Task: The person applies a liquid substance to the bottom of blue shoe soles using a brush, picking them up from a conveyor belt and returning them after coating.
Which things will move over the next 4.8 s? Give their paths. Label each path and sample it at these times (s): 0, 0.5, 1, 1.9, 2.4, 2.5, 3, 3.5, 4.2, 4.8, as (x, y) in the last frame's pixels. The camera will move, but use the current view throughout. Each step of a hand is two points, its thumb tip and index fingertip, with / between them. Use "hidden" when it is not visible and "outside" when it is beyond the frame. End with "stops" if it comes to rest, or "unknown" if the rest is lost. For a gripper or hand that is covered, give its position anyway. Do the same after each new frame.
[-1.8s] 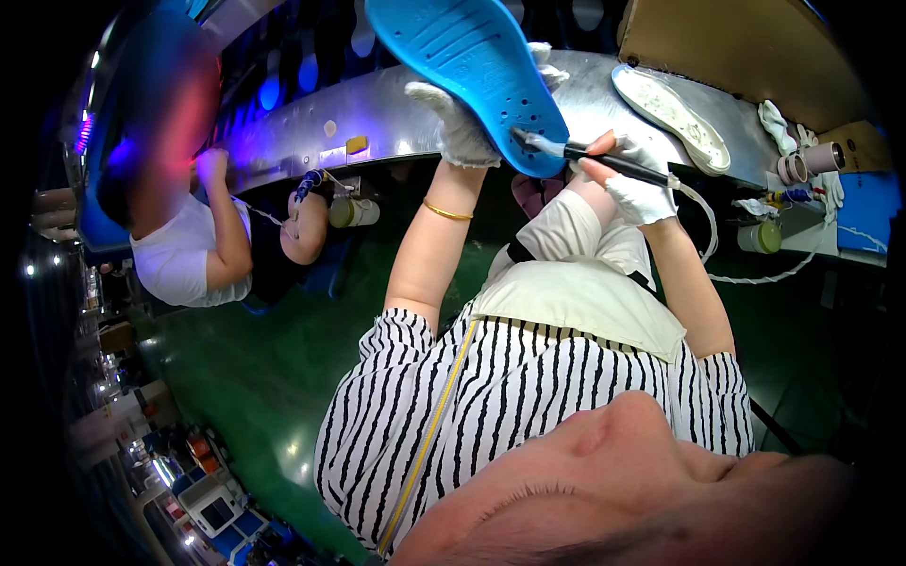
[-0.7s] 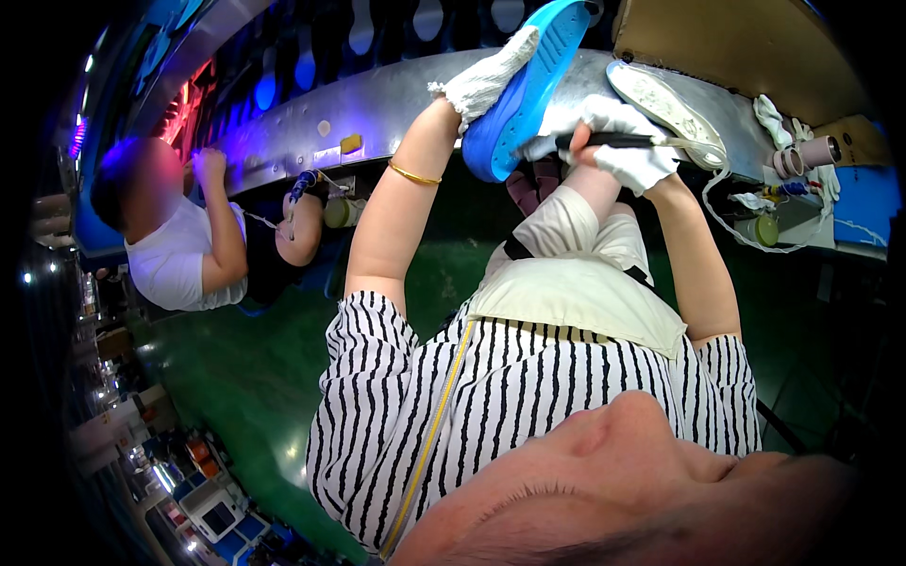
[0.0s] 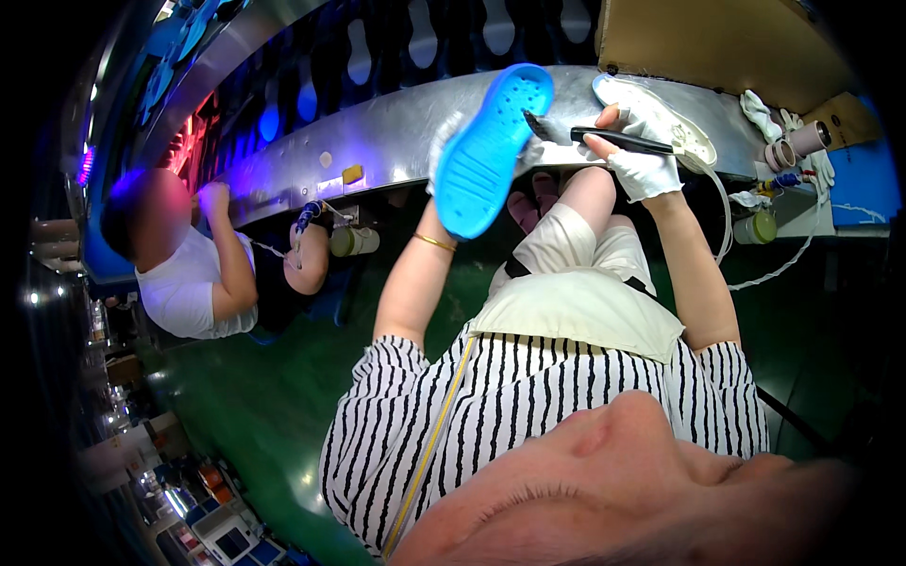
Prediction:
black brush with hose: (602, 136) (600, 160) (591, 169) (592, 167) (582, 184) (589, 170) (591, 177) (595, 173) (607, 156) (606, 147)
blue shoe sole: (490, 149) (553, 172) (540, 145) (513, 85) (515, 80) (518, 83) (521, 76) (528, 72) (585, 114) (553, 85)
left hand: (453, 115)/(520, 110) (502, 121)/(554, 115) (474, 101)/(539, 94) (443, 110)/(512, 75) (440, 83)/(520, 49) (453, 81)/(522, 53) (455, 66)/(517, 58) (461, 51)/(529, 47) (557, 83)/(573, 102) (491, 70)/(550, 70)
right hand: (587, 142)/(598, 128) (575, 161)/(583, 146) (568, 175)/(575, 156) (569, 175)/(570, 164) (567, 194)/(566, 182) (573, 182)/(571, 168) (579, 191)/(582, 177) (573, 190)/(574, 178) (584, 173)/(582, 167) (585, 155)/(587, 147)

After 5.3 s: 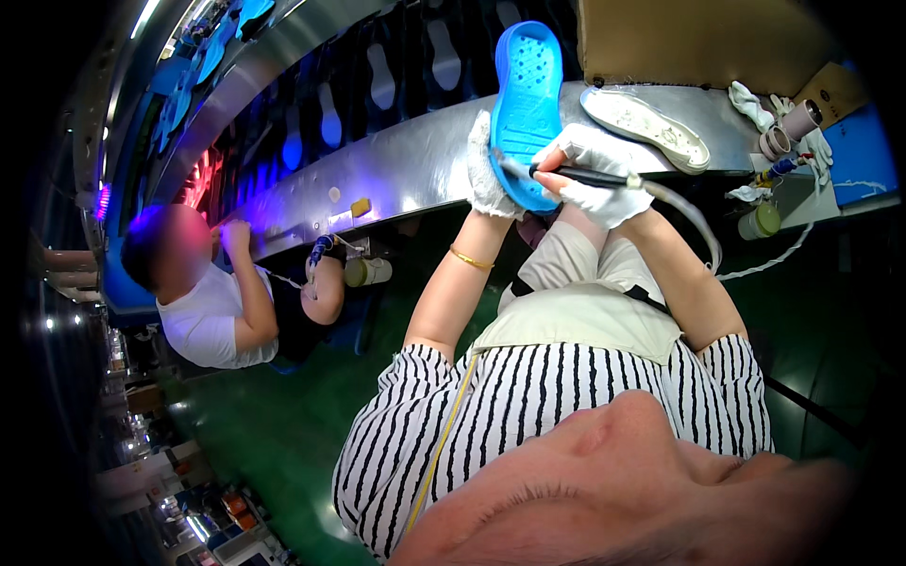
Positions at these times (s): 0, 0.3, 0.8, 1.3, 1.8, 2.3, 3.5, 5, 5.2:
black brush with hose: (569, 175) (606, 73) (591, 130) (654, 151) (661, 149) (640, 141) (549, 177) (574, 201) (563, 196)
blue shoe sole: (527, 113) (546, 126) (517, 101) outside outside hidden hidden hidden hidden
blue shoe sole: hidden hidden hidden outside outside (332, 43) (529, 207) (472, 136) (452, 138)
left hand: (476, 120)/(524, 106) (488, 112)/(553, 108) (470, 85)/(505, 76) outside outside (173, 83)/(212, 37) (470, 158)/(517, 149) (412, 161)/(485, 107) (393, 166)/(472, 99)
right hand: (547, 168)/(553, 161) (582, 74)/(586, 71) (591, 137)/(585, 129) (639, 157)/(648, 145) (644, 154)/(656, 148) (623, 145)/(632, 128) (530, 182)/(535, 167) (560, 207)/(562, 199) (556, 205)/(556, 196)

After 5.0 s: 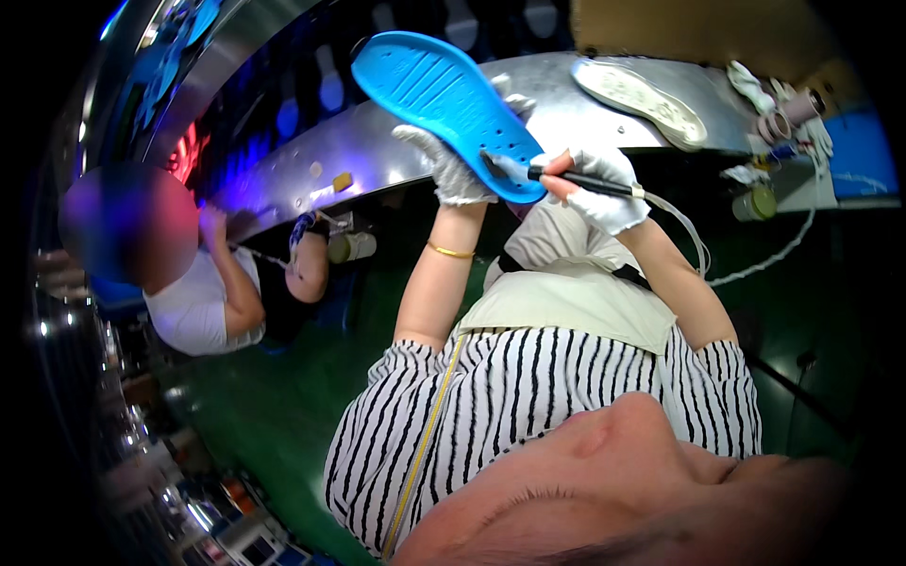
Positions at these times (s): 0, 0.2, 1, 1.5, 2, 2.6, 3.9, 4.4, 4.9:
black brush with hose: (563, 178) (551, 173) (562, 170) (561, 133) (585, 117) (582, 145) (574, 157) (560, 174) (575, 182)
blue shoe sole: (453, 110) (432, 113) (511, 98) (497, 104) (427, 121) (531, 160) (487, 87) (476, 79) (483, 77)
left hand: (389, 139)/(468, 79) (370, 144)/(453, 70) (485, 69)/(522, 82) (493, 48)/(511, 68) (370, 78)/(444, 69) (474, 120)/(534, 109) (420, 106)/(491, 67) (406, 91)/(481, 48) (416, 70)/(497, 50)
right hand: (548, 185)/(550, 176) (544, 183)/(543, 173) (549, 190)/(542, 183) (559, 155)/(552, 151) (565, 129)/(574, 116) (555, 152)/(559, 132) (551, 170)/(556, 159) (546, 183)/(547, 167) (556, 196)/(556, 184)

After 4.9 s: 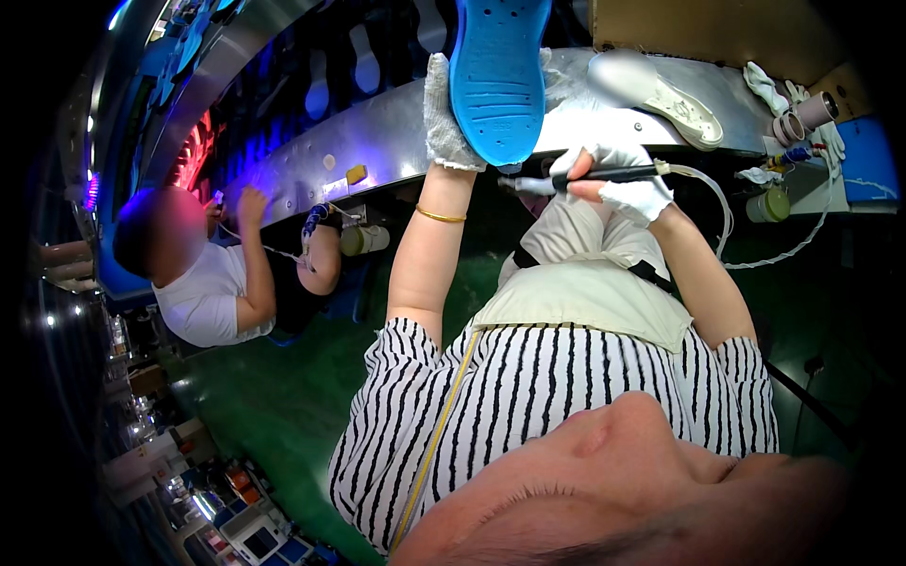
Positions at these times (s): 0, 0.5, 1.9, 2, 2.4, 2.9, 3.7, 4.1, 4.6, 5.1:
black brush with hose: (592, 175) (583, 146) (582, 120) (568, 141) (589, 67) (650, 122) (662, 114) (665, 122) (644, 130) (579, 117)
blue shoe sole: (500, 68) (565, 90) (534, 76) (523, 71) (543, 75) (524, 2) hidden hidden hidden hidden
blue shoe sole: hidden hidden hidden hidden outside outside outside outside (473, 187) (528, 177)
left hand: (432, 59)/(515, 42) (514, 53)/(554, 77) (473, 81)/(529, 66) (469, 83)/(524, 66) (476, 73)/(543, 62) outside outside outside (405, 63)/(447, 102) (446, 121)/(521, 103)
right hand: (572, 189)/(572, 177) (563, 169)/(554, 163) (557, 125)/(561, 119) (544, 141)/(547, 132) (570, 72)/(570, 57) (633, 118)/(629, 106) (648, 120)/(659, 110) (636, 125)/(645, 114) (625, 135)/(633, 124) (556, 127)/(568, 115)

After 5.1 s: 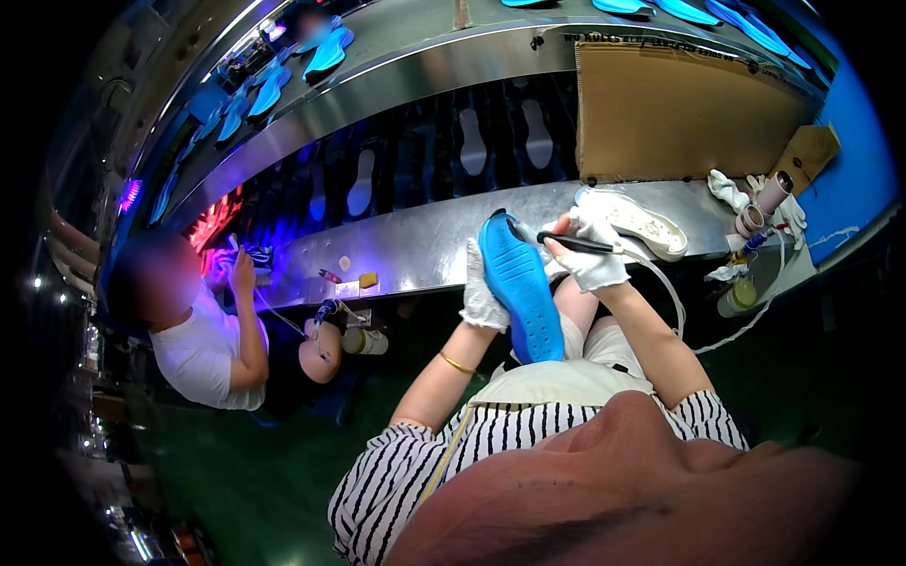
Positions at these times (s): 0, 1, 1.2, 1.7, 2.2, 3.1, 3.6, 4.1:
black brush with hose: (563, 239) (559, 303) (572, 292) (554, 283) (562, 259) (559, 263) (572, 257) (578, 239)
blue shoe sole: (522, 290) (514, 293) (525, 285) (484, 230) (458, 205) (516, 223) (501, 221) (492, 251)
left hand: (461, 240)/(520, 230) (464, 257)/(522, 254) (489, 271)/(540, 270) (432, 238)/(508, 205) (410, 227)/(488, 173) (514, 189)/(528, 205) (494, 183)/(511, 197) (469, 224)/(509, 223)
right hand: (546, 248)/(555, 238) (542, 308)/(547, 297) (555, 299)/(560, 291) (541, 292)/(541, 282) (550, 266)/(556, 256) (549, 279)/(547, 272) (559, 270)/(556, 265) (561, 240)/(570, 230)

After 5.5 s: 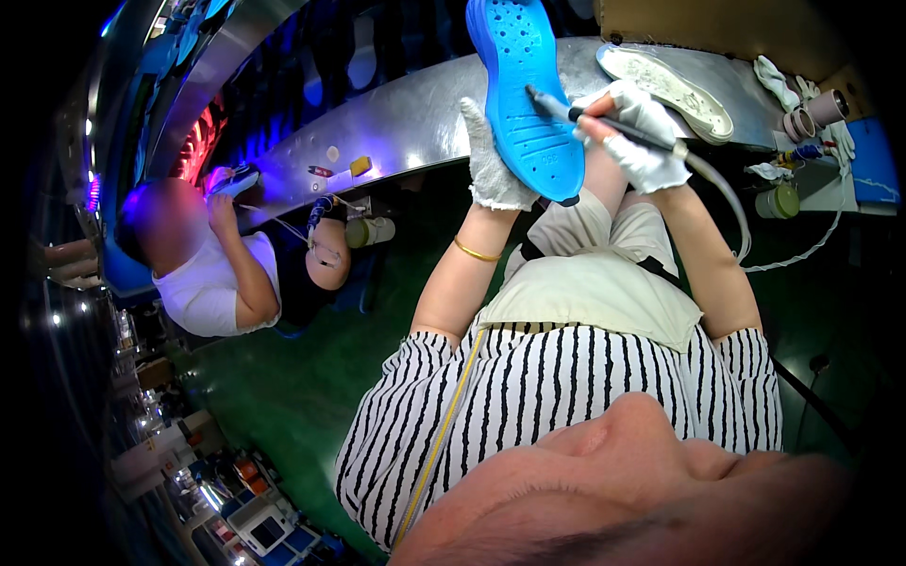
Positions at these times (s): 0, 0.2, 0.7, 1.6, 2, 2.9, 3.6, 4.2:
black brush with hose: (606, 123) (584, 151) (579, 161) (577, 159) (590, 137) (582, 170) (634, 55) (616, 102)
blue shoe sole: (528, 96) (505, 78) (496, 67) (522, 65) (578, 82) (527, 70) (550, 89) (535, 69)
left hand: (449, 103)/(524, 72) (437, 101)/(503, 59) (420, 84)/(490, 37) (446, 44)/(514, 42) (525, 44)/(572, 67) (467, 63)/(528, 52) (489, 80)/(555, 69) (481, 54)/(539, 51)
right hand: (583, 128)/(588, 121) (564, 157)/(567, 150) (562, 172)/(561, 161) (566, 168)/(561, 160) (572, 155)/(570, 148) (562, 170)/(566, 160) (602, 48)/(602, 45) (618, 110)/(610, 100)

